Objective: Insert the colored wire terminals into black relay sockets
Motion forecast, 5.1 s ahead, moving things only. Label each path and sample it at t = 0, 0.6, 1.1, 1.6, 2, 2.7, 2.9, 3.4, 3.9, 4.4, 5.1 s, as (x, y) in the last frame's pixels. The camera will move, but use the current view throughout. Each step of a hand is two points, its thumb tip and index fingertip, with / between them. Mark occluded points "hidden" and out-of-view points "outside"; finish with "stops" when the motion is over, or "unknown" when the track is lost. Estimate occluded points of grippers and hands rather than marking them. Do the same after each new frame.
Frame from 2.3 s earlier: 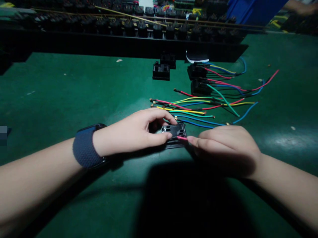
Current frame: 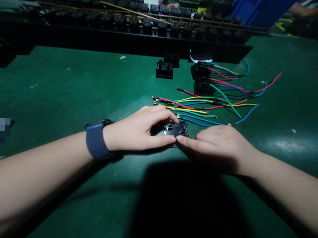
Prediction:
left hand: (175, 140)/(179, 125) (170, 142)/(184, 131) (174, 146)/(183, 122) (167, 142)/(182, 124) (167, 141)/(181, 125) (167, 142)/(181, 126) (166, 141)/(181, 126) (167, 141)/(181, 126) (168, 142)/(181, 125) (168, 143)/(181, 124) (168, 145)/(180, 128)
right hand: (196, 147)/(177, 140) (186, 149)/(181, 127) (189, 150)/(183, 128) (189, 149)/(183, 127) stops

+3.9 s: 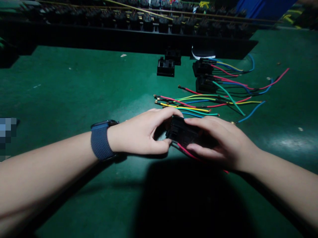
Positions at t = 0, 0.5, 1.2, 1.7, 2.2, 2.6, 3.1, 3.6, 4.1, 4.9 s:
black relay socket: (182, 133) (182, 133) (182, 134) (182, 134) (181, 134) (178, 135) (176, 142) stops
red wire: (197, 158) (197, 159) (197, 159) (197, 158) (197, 160) (200, 157) (204, 163) (208, 161) stops
left hand: (170, 141)/(183, 123) (170, 142)/(183, 122) (170, 144)/(182, 127) (167, 141)/(183, 126) (169, 141)/(183, 123) (177, 146)/(179, 123) (177, 151)/(174, 131) (179, 151)/(172, 132) (166, 119)/(173, 113) (168, 121)/(169, 120)
right hand: (190, 146)/(184, 124) (189, 145)/(183, 125) (190, 146)/(183, 125) (190, 146)/(183, 124) (189, 147)/(182, 125) (191, 141)/(184, 122) (197, 126)/(194, 125) (199, 125)/(198, 125) (199, 126)/(195, 124) (198, 129)/(193, 127)

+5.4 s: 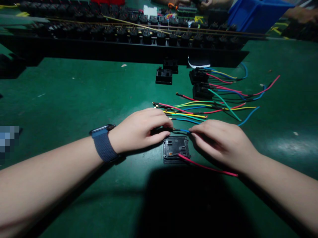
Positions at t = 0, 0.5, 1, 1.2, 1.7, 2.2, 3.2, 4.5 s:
black relay socket: (176, 150) (176, 150) (176, 150) (176, 150) (176, 150) (176, 150) (176, 150) (171, 142)
red wire: (207, 168) (207, 168) (207, 168) (207, 168) (207, 168) (207, 168) (196, 163) (194, 157)
blue wire: (186, 132) (183, 135) (195, 134) stops
blue wire: (191, 121) (191, 121) (191, 121) (190, 122) (190, 125) (190, 129) (185, 141) (186, 143)
left hand: (169, 134)/(172, 131) (170, 134)/(174, 133) (165, 126)/(173, 118) (165, 125)/(173, 121) (168, 128)/(172, 122) (168, 127)/(169, 127) (174, 145)/(174, 141) (166, 147)/(181, 136)
right hand: (196, 138)/(190, 134) (194, 142)/(186, 135) (199, 127)/(196, 125) (197, 127)/(196, 126) (199, 127)/(198, 129) (200, 133)/(197, 133) (197, 150)/(182, 142) (199, 150)/(187, 144)

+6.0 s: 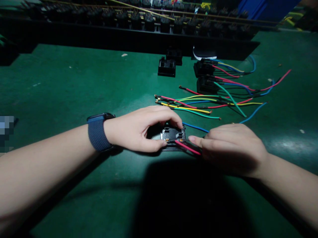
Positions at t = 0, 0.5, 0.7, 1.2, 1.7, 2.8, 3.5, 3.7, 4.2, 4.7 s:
red wire: (196, 153) (196, 152) (194, 151) (193, 150) (194, 151) (195, 151) (196, 151) (196, 151) (192, 149) (191, 148)
right hand: (200, 148)/(189, 142) (199, 148)/(192, 146) (200, 149)/(189, 145) (199, 148)/(193, 148) (201, 150)/(190, 145) (201, 150)/(190, 143) (201, 148)/(190, 145) (201, 149)/(190, 145) (201, 150)/(190, 147) (200, 147)/(190, 144)

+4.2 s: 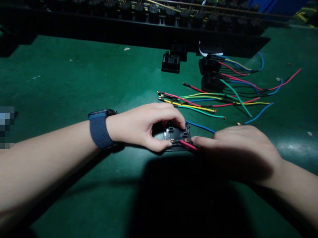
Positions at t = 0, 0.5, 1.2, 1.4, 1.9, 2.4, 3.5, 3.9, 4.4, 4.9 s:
red wire: (195, 148) (194, 148) (187, 145) (186, 144) (198, 151) (199, 150) (191, 145) (200, 151) stops
blue wire: (192, 141) (192, 141) (197, 142) (199, 142) (205, 142) (210, 143) (197, 140) (193, 140) (195, 142) (196, 141)
left hand: (169, 142)/(185, 133) (169, 143)/(184, 132) (170, 142)/(185, 132) (169, 143)/(185, 133) (169, 141)/(187, 130) (176, 142)/(185, 139) (178, 140)/(185, 140) (177, 143)/(186, 139) (176, 143)/(184, 137) (176, 144)/(187, 135)
right hand: (205, 149)/(193, 147) (203, 147)/(193, 143) (206, 151)/(187, 143) (205, 150)/(187, 143) (199, 144)/(187, 127) (194, 143)/(184, 126) (203, 148)/(191, 143) (201, 148)/(193, 144) (201, 145)/(196, 145) (202, 146)/(197, 147)

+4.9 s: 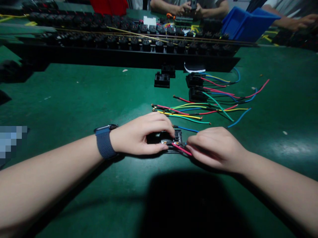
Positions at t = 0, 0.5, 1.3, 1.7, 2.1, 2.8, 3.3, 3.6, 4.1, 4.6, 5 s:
red wire: (189, 153) (189, 154) (189, 154) (189, 153) (189, 153) (189, 154) (185, 152) (185, 151) (182, 149) (177, 146) (178, 147)
left hand: (168, 148)/(176, 140) (167, 149)/(176, 140) (167, 149)/(176, 139) (168, 148)/(176, 139) (168, 148)/(175, 137) (170, 148)/(176, 133) stops
right hand: (190, 149)/(187, 150) (190, 150)/(188, 151) (189, 148)/(187, 149) (190, 148)/(188, 149) (189, 147)/(187, 148) (190, 148)/(187, 149) (189, 153)/(175, 145) (188, 151)/(176, 146) (189, 153)/(177, 147) stops

